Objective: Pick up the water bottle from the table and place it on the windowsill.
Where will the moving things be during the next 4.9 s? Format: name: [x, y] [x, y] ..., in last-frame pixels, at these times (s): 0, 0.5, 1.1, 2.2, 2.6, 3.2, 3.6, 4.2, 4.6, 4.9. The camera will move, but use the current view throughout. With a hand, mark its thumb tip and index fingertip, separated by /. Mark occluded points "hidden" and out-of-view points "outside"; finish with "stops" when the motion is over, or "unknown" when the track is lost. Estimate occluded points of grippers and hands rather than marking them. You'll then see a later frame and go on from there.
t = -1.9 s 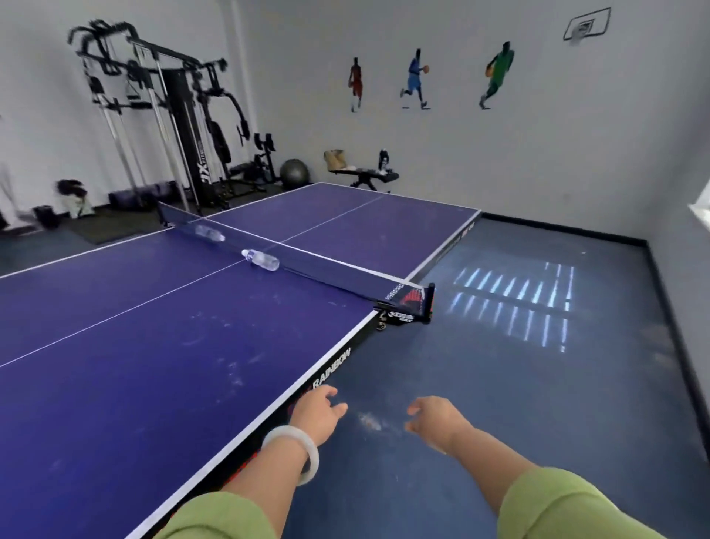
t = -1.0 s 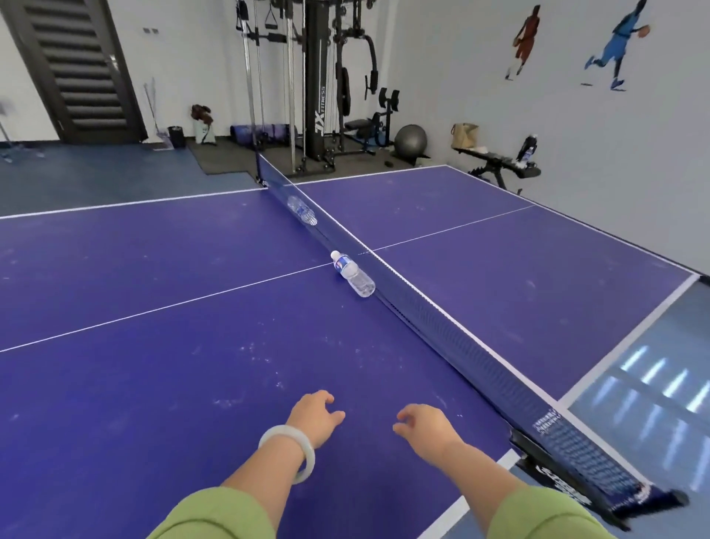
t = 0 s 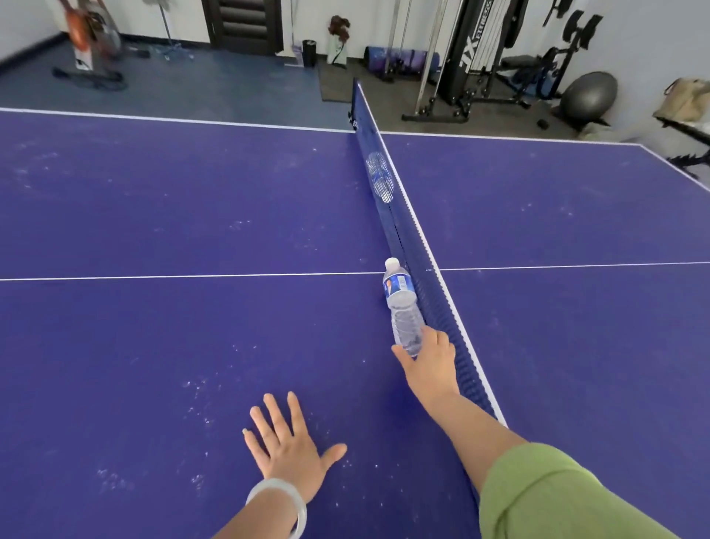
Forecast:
clear water bottle with blue label: [403, 308] [400, 307] [407, 434] hidden hidden hidden hidden hidden hidden hidden
left hand: [349, 428]/[286, 391] [343, 422]/[291, 409] [341, 443]/[291, 393] unknown
right hand: [396, 345]/[423, 330] [381, 323]/[414, 312] [391, 468]/[421, 449] unknown

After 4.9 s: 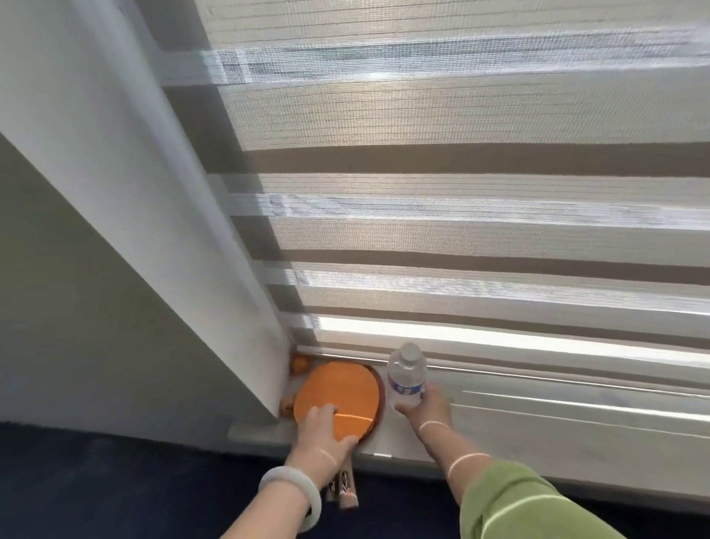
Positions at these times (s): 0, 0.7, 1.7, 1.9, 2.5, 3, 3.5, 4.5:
right hand: [392, 405]/[407, 389] [384, 419]/[393, 412] unknown

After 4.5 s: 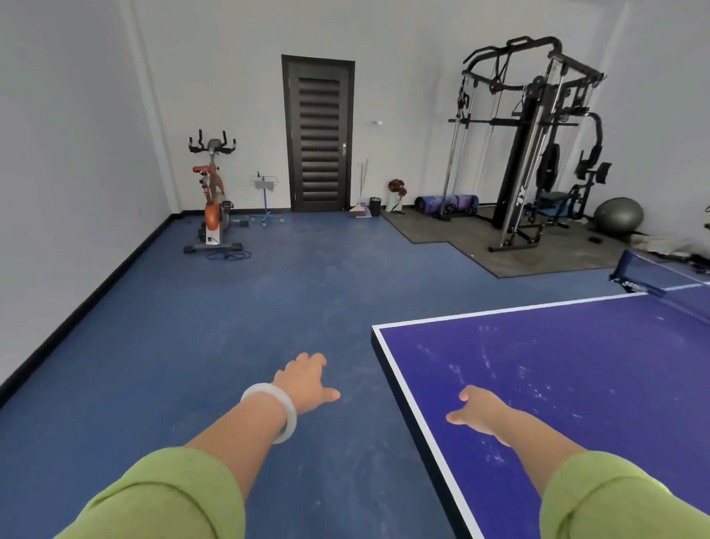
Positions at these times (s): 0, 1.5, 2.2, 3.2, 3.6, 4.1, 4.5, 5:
left hand: [337, 390]/[322, 364] [424, 225]/[429, 222] [504, 215]/[511, 215] [646, 238]/[658, 240] [691, 255]/[707, 261] outside outside outside
right hand: [450, 415]/[463, 395] [462, 250]/[475, 253] [527, 238]/[534, 244] [674, 257]/[682, 264] [701, 270]/[706, 277] outside outside outside

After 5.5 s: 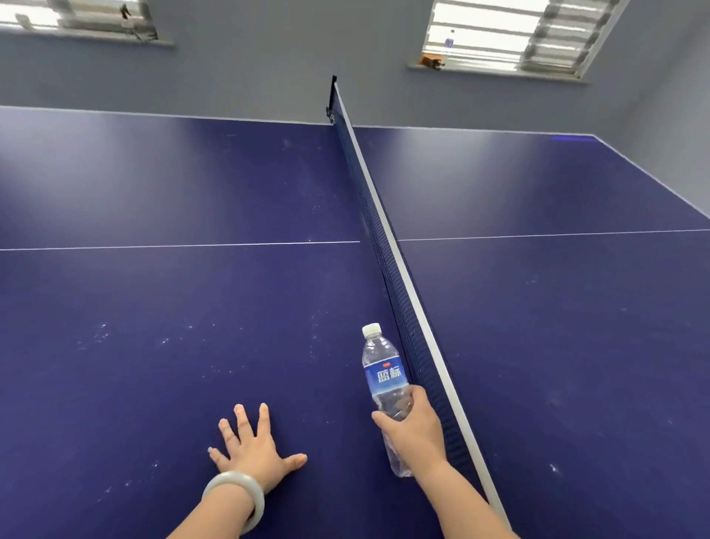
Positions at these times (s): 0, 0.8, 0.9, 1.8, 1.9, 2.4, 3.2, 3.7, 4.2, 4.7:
clear water bottle with blue label: [390, 398] outside outside hidden hidden hidden outside outside outside outside
left hand: [307, 451]/[257, 404] outside/[549, 478] outside/[621, 530] outside outside outside outside outside outside outside
right hand: [375, 415]/[396, 398] outside outside unknown

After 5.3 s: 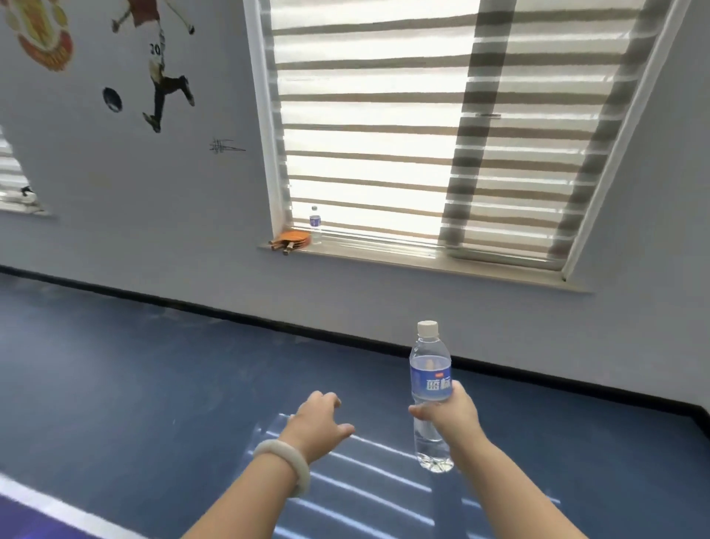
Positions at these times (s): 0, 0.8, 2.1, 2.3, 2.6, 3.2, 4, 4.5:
clear water bottle with blue label: [432, 398] [346, 230] [322, 211] [322, 212] [321, 213] [324, 221] [323, 220] hidden
left hand: [352, 426]/[337, 405] [320, 259]/[314, 257] [304, 237]/[298, 239] [303, 239]/[298, 240] [303, 238]/[298, 239] [304, 239]/[297, 240] [281, 233]/[273, 235] [193, 215]/[181, 217]
right hand: [408, 412]/[428, 392] [339, 250]/[349, 245] [319, 230]/[326, 227] [320, 231]/[326, 227] [318, 233]/[324, 228] [322, 241]/[330, 239] [293, 232]/[294, 228] [206, 209]/[205, 211]

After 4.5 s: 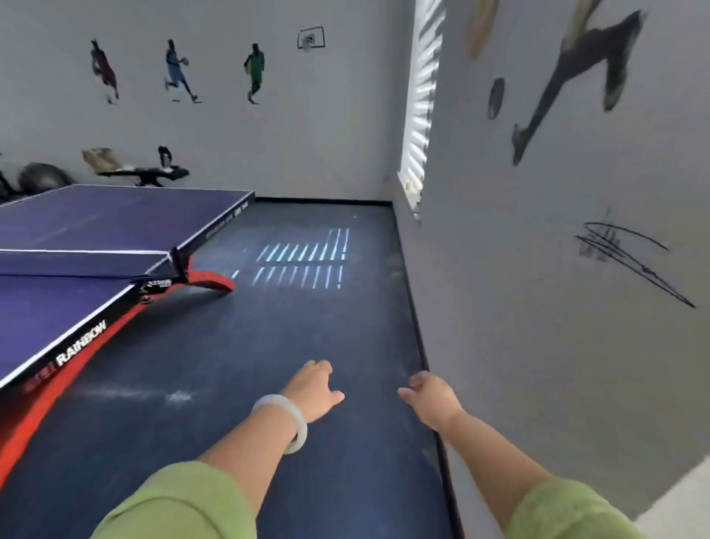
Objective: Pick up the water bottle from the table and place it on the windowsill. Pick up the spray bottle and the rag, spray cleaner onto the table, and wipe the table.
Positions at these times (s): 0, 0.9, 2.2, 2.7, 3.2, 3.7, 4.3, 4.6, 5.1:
clear spray bottle with black trigger: hidden [422, 201] [422, 201] [422, 201] [422, 201] [422, 200] [408, 195] [390, 188] [343, 183]
gray rag: hidden [421, 210] [421, 210] [421, 210] [421, 210] [424, 211] [417, 208] [403, 196] [353, 184]
left hand: [340, 391]/[329, 371] [318, 222]/[313, 219] [367, 174]/[364, 175] [387, 183]/[386, 185] [406, 196]/[407, 198] [423, 200]/[427, 199] [411, 196]/[411, 195] [394, 188]/[392, 189] [347, 181]/[344, 183]
right hand: [401, 389]/[411, 383] [365, 221]/[373, 222] [385, 177]/[388, 181] [402, 190]/[404, 193] [415, 201]/[423, 204] [417, 209]/[425, 210] [417, 208]/[417, 208] [402, 197]/[402, 197] [353, 187]/[356, 186]

